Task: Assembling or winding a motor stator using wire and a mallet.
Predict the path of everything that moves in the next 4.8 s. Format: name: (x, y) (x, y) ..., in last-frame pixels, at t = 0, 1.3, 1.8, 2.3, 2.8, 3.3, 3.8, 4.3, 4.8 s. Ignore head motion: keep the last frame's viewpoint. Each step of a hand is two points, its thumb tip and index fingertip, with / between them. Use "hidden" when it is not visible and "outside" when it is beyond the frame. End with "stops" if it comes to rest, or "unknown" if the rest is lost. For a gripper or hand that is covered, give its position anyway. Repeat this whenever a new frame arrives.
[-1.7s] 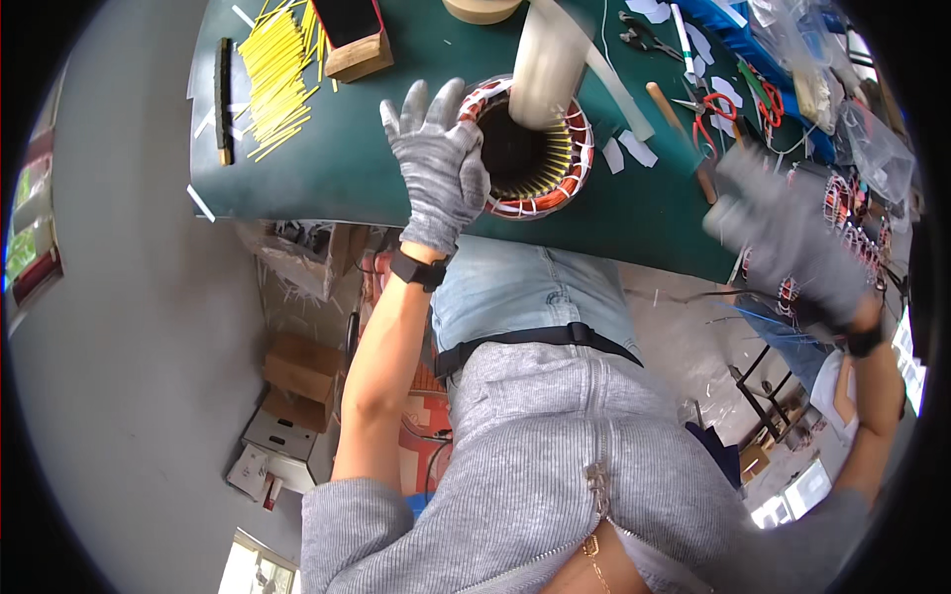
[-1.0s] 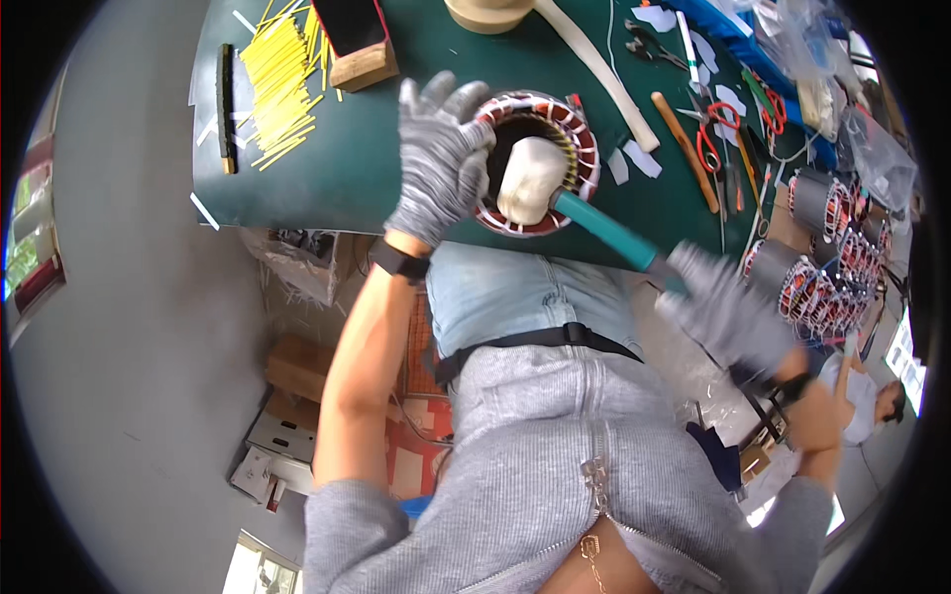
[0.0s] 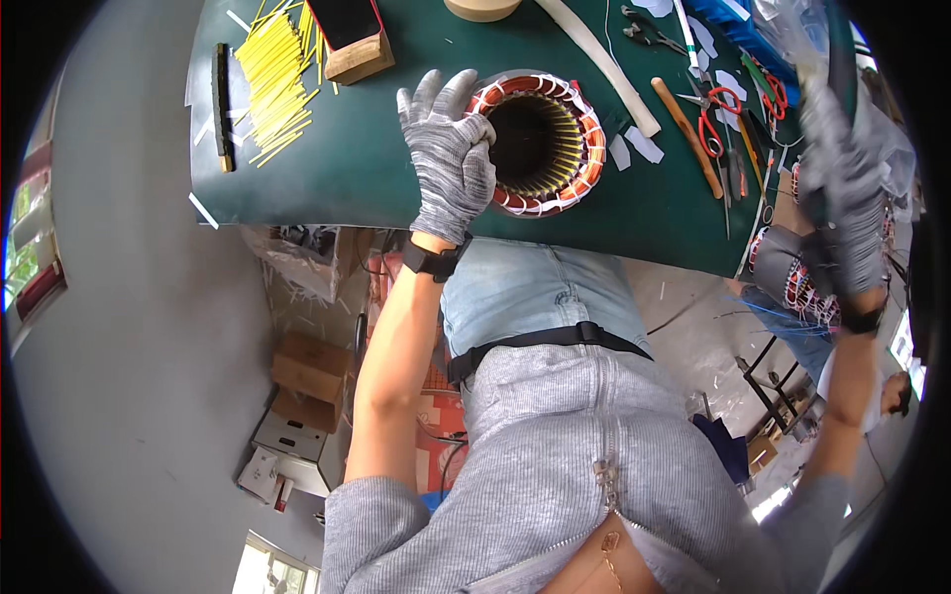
copper-wound motor stator: (536, 143) (535, 142) (534, 142) (502, 138) (500, 136) (501, 137) (509, 134) (512, 136) (525, 142)
white mallet with teal handle: (832, 37) (579, 171) (612, 154) (671, 74) stops
red-handled scissors: (712, 110) (712, 110) (712, 110) (712, 110) (694, 110) (666, 143) (596, 167) (628, 157) (674, 184)
left hand: (491, 137)/(488, 137) (491, 149)/(488, 134) (490, 135)/(499, 126) (474, 176)/(466, 155) (520, 190)/(500, 167) (456, 169)/(407, 140) (468, 162)/(422, 125) (464, 151)/(433, 102) (474, 150)/(452, 111)
right hand: (773, 201)/(761, 147) (755, 183)/(748, 143) (673, 253)/(680, 226) (676, 121)/(672, 112) (698, 130)/(697, 83) (650, 130)/(661, 105) (576, 167)/(591, 132) (612, 151)/(628, 137) (664, 181)/(678, 167)

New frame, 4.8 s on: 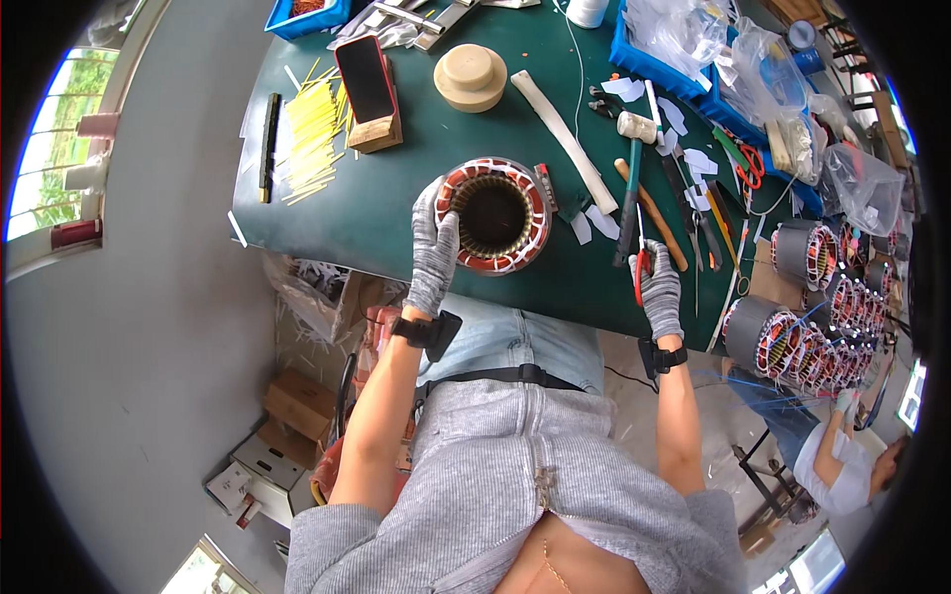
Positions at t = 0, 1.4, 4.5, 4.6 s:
red-handled scissors: (642, 260) (655, 245) stops
beige round shaping plug: (470, 77) (495, 225) stops
left hand: (452, 219)/(438, 185) (364, 229)/(365, 206) (484, 256)/(500, 215) (484, 256)/(500, 217)
right hand: (633, 257)/(647, 243) (497, 265)/(498, 209) (593, 203)/(605, 172) (594, 201)/(607, 174)

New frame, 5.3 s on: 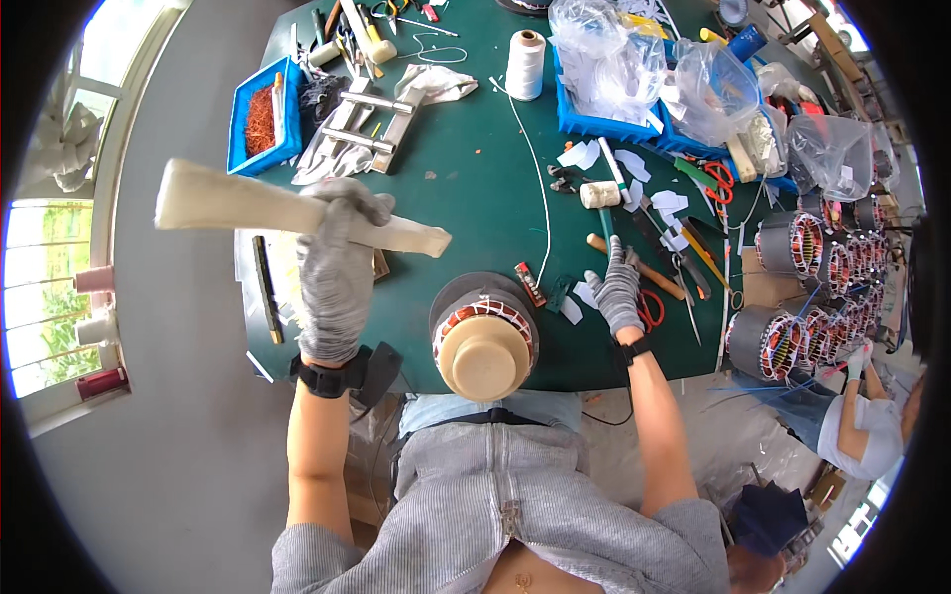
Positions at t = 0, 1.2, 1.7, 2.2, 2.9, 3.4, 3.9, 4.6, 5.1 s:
white mallet with teal handle: (606, 221) (523, 290) (602, 268) (520, 291) (512, 257) (497, 268) (488, 262) stops
long white plastic bar: (312, 215) (442, 297) (493, 307) (479, 329) (452, 323) (450, 325) (445, 315) stops
left hand: (345, 206)/(361, 197) (489, 303)/(477, 313) (503, 318)/(491, 315) (468, 359)/(448, 335) (453, 353)/(438, 310) (464, 357)/(449, 333) (464, 353)/(447, 317) stops
right hand: (594, 267)/(610, 237) (565, 309)/(551, 286) (585, 317)/(587, 306) (522, 340)/(530, 307) (514, 294)/(528, 273) (500, 306)/(522, 271) (499, 301)/(516, 282) (497, 302)/(511, 274) (498, 301)/(516, 273)

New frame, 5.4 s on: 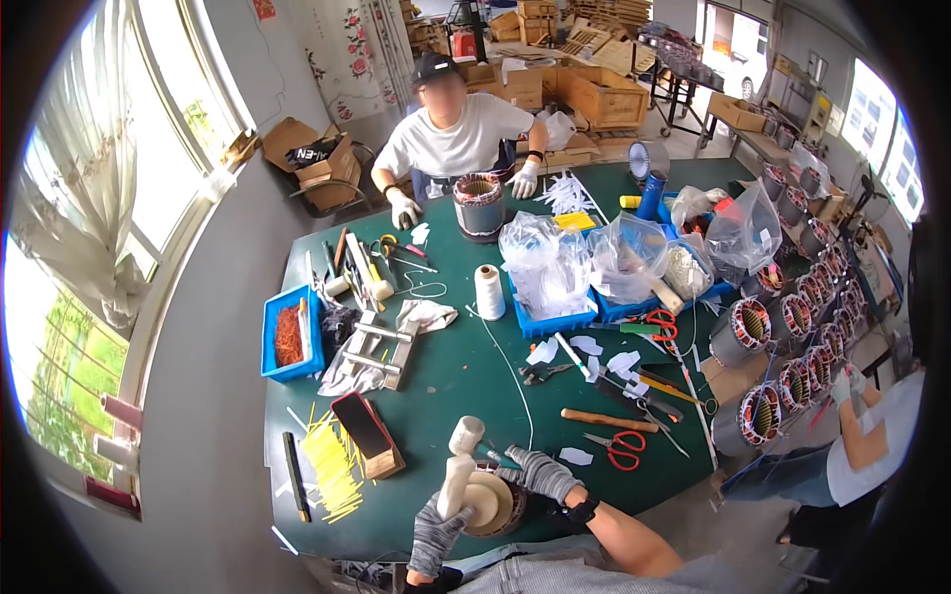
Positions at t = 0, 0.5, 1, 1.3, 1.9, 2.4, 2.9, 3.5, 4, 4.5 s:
white mallet with teal handle: (481, 445) (512, 423) (512, 442) (510, 438) (543, 426) (486, 445) (494, 445) (495, 432) stops
long white plastic bar: (453, 489) (414, 491) (430, 495) (430, 488) (423, 510) (436, 498) (433, 498) stops
left hand: (473, 510)/(460, 493) (438, 486)/(440, 475) (446, 497)/(449, 494) (445, 488)/(449, 483) (443, 506)/(446, 500) (453, 505)/(454, 497) (451, 501)/(454, 491) (444, 495)/(447, 483) stops
right hand: (497, 470)/(506, 452) (519, 449)/(520, 443) (511, 465)/(519, 454) (521, 453)/(520, 445) (546, 446)/(555, 432) (502, 470)/(502, 458) (509, 459)/(503, 459) (502, 448)/(503, 450) (506, 449)/(511, 449) (504, 445)/(511, 443)

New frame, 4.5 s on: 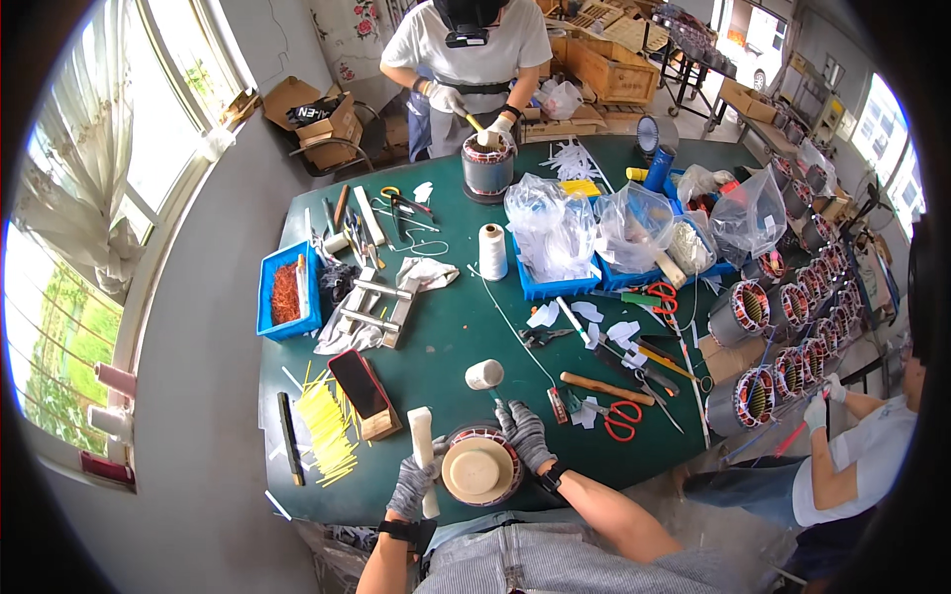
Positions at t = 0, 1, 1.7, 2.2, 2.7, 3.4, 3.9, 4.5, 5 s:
white mallet with teal handle: (493, 395) (497, 401) (489, 312) (487, 398) (521, 358) (532, 365) (493, 318) (468, 414) (492, 410)
long white plastic bar: (425, 460) (331, 400) (401, 441) (412, 455) (418, 424) (436, 457) (386, 450) (372, 461) (410, 481)
left hand: (442, 460)/(446, 453) (356, 388)/(367, 406) (447, 416)/(440, 440) (453, 425)/(444, 449) (470, 414)/(454, 439) (485, 426)/(474, 439) (427, 435)/(427, 448) (407, 443)/(412, 465) (429, 477)/(436, 484)
right hand: (500, 412)/(507, 410) (517, 421)/(515, 416) (530, 336)/(516, 330) (510, 430)/(506, 413) (550, 394)/(544, 388) (561, 403)/(555, 402) (526, 339)/(514, 334) (502, 443)/(504, 433) (512, 449)/(515, 439)

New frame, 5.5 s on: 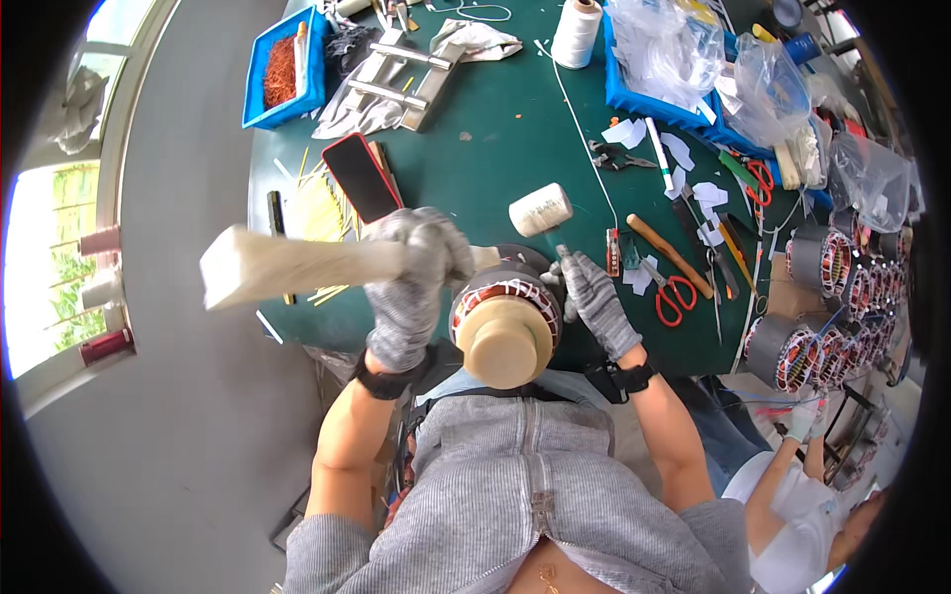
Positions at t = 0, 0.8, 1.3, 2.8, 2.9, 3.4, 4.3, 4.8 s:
white mallet with teal handle: (553, 235) (540, 251) (617, 209) (596, 221) stops
long white plastic bar: (351, 263) (451, 285) (468, 278) (508, 216) (513, 216) (520, 268) (568, 287) (558, 295)
left hand: (431, 226)/(455, 262) (530, 261)/(506, 292) (560, 273)/(533, 291) (530, 365)/(534, 334) (542, 357)/(546, 332) (520, 370)/(544, 346) (521, 353)/(534, 333) (504, 366)/(533, 341)
right hand: (570, 286)/(560, 251) (578, 271)/(566, 258) (624, 263)/(618, 270) (647, 253)/(652, 231) (547, 193)/(533, 184) (588, 274)/(575, 257) (597, 333)/(588, 312) (566, 349)/(567, 337)

